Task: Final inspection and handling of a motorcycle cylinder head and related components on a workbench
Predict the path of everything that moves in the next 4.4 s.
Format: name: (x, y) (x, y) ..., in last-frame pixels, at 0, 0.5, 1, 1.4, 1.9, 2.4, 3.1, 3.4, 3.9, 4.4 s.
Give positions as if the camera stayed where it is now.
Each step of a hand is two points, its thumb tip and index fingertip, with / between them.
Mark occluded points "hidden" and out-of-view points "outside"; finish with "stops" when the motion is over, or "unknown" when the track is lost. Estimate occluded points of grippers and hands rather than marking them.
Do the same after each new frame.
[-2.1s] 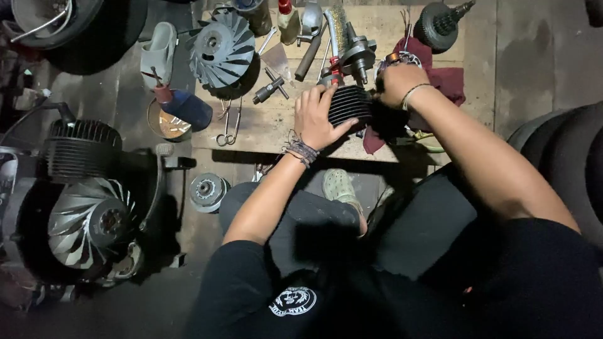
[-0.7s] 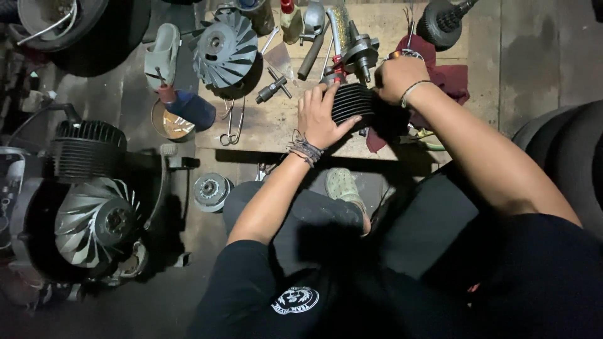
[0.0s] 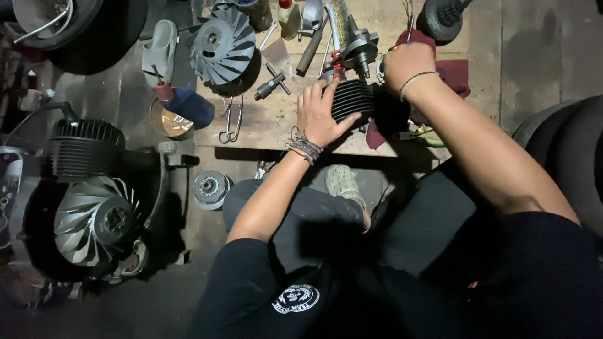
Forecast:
right hand: (393, 63)/(401, 67) (375, 81)/(388, 73) (383, 71)/(391, 67) (385, 58)/(387, 56) (377, 74)/(384, 64) (382, 74)/(380, 65) (381, 72)/(381, 60) (382, 73)/(386, 67) (387, 74)/(393, 70) (414, 73)/(418, 65)

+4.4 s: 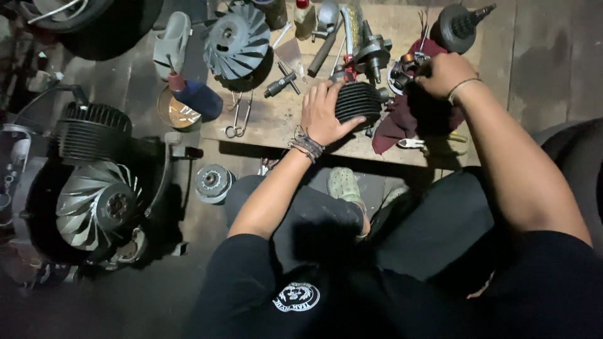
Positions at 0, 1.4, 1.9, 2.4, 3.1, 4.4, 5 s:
right hand: (422, 80)/(427, 74) (415, 73)/(421, 76) (380, 99)/(381, 86) (405, 89)/(420, 80) (405, 91)/(412, 84) (431, 87)/(444, 82) (409, 92)/(424, 86)

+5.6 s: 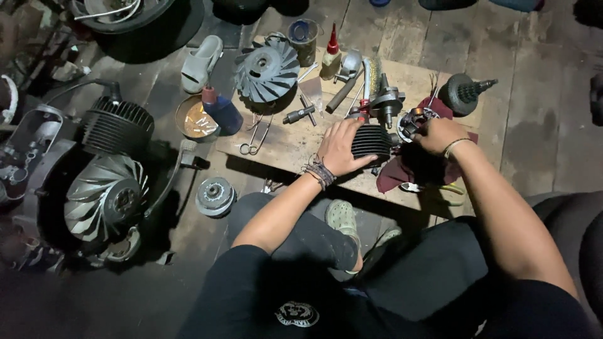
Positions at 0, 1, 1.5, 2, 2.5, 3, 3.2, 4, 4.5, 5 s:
black finned engine cylinder: (369, 143) (370, 141) (369, 142) (370, 141) (369, 140) (372, 142) (370, 140) (367, 151) (366, 155) (372, 164)
left hand: (376, 159)/(363, 121) (377, 157)/(360, 122) (377, 158)/(360, 123) (376, 157)/(359, 126) (376, 157)/(357, 127) (376, 159)/(356, 128) (376, 155)/(354, 127) (372, 149)/(355, 124) (374, 126)/(353, 118) (367, 115)/(352, 105)
right hand: (417, 138)/(429, 137) (412, 139)/(425, 135) (417, 137)/(424, 134) (402, 133)/(410, 132) (398, 140)/(410, 137) (404, 127)/(415, 128) (393, 136)/(401, 136) (411, 120)/(422, 119) (398, 128)/(407, 123) (423, 146)/(436, 141)

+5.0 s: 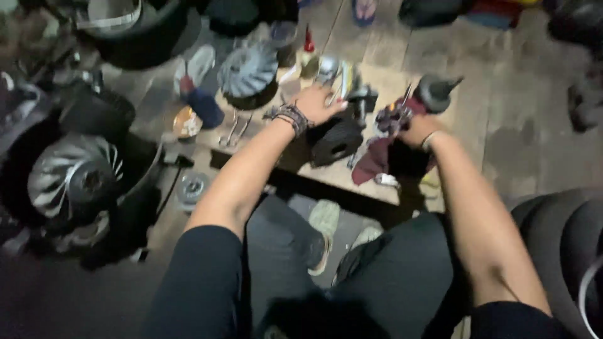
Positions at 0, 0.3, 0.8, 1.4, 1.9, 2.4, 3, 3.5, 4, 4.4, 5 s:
black finned engine cylinder: (335, 140) (335, 140) (335, 140) (335, 140) (341, 137) (345, 131) (344, 123) (338, 122) (335, 124) (339, 121) (342, 120)
left hand: (343, 103)/(330, 96) (349, 98)/(338, 79) (344, 115)/(339, 91) (338, 115)/(325, 93) (338, 123)/(331, 96) (336, 141)/(332, 103) (338, 144)/(333, 105) (339, 144)/(335, 107) (338, 145)/(333, 108) stops
right hand: (399, 135)/(412, 133) (404, 126)/(418, 124) (378, 124)/(390, 118) (394, 128)/(406, 117) (395, 125)/(410, 121) (395, 115)/(391, 109) (398, 126)/(398, 121) (367, 116)/(370, 107) (366, 111)/(370, 104) (392, 116)/(398, 109) (376, 121)/(374, 112)

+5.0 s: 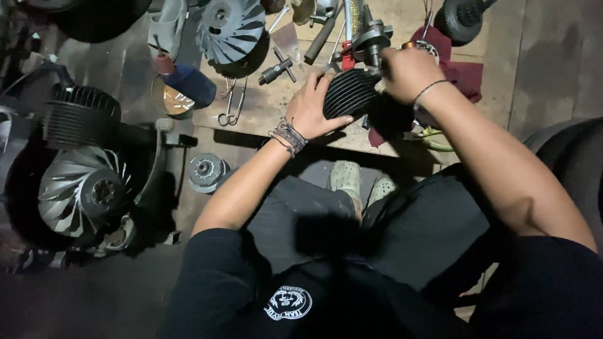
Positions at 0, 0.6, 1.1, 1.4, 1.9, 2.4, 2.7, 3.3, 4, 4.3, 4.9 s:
black finned engine cylinder: (350, 95) (349, 96) (351, 97) (350, 98) (346, 94) (344, 107) (336, 103) (330, 91) (320, 79) (321, 78) (327, 101)
thin small cleaning stick: (376, 77) (369, 84) hidden hidden hidden hidden hidden (377, 77) (387, 76) (389, 77) (399, 76)
left hand: (350, 117)/(333, 71) (349, 119)/(329, 74) (350, 121)/(331, 76) (351, 125)/(332, 79) (350, 115)/(326, 75) (348, 104)/(323, 87) (326, 94)/(310, 81) (303, 79)/(307, 77) (322, 85)/(286, 56) (346, 105)/(307, 56) (333, 101)/(298, 70)
right hand: (393, 75)/(391, 63) (380, 88)/(375, 73) (411, 80)/(414, 68) (406, 77)/(414, 69) (403, 72)/(408, 63) (402, 70)/(411, 60) (407, 80)/(413, 69) (391, 82)/(391, 73) (396, 82)/(398, 69) (396, 83)/(401, 72) (407, 82)/(411, 68)

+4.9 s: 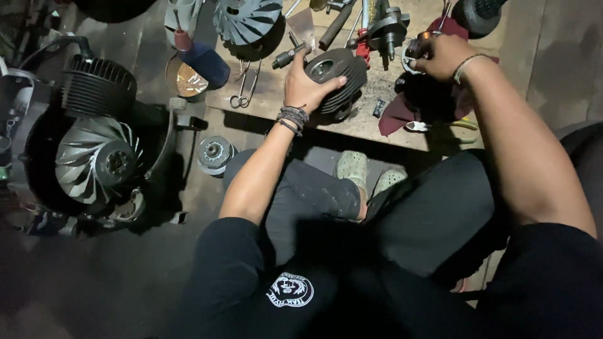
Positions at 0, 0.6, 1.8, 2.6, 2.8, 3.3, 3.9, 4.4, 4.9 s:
thin small cleaning stick: (410, 60) (396, 70) (368, 69) hidden hidden hidden hidden hidden hidden
left hand: (342, 81)/(309, 48) (340, 85)/(314, 56) (338, 76)/(321, 60) (336, 75)/(320, 60) (337, 75)/(320, 59) (340, 75)/(322, 60) (339, 73)/(322, 59) (343, 72)/(324, 58) (348, 65)/(327, 56)
right hand: (417, 66)/(422, 53) (407, 73)/(410, 60) (383, 86)/(379, 74) (384, 85)/(374, 70) (387, 79)/(383, 70) (379, 86)/(385, 72) (376, 88)/(383, 78) (382, 83)/(390, 72) (392, 70)/(399, 69)

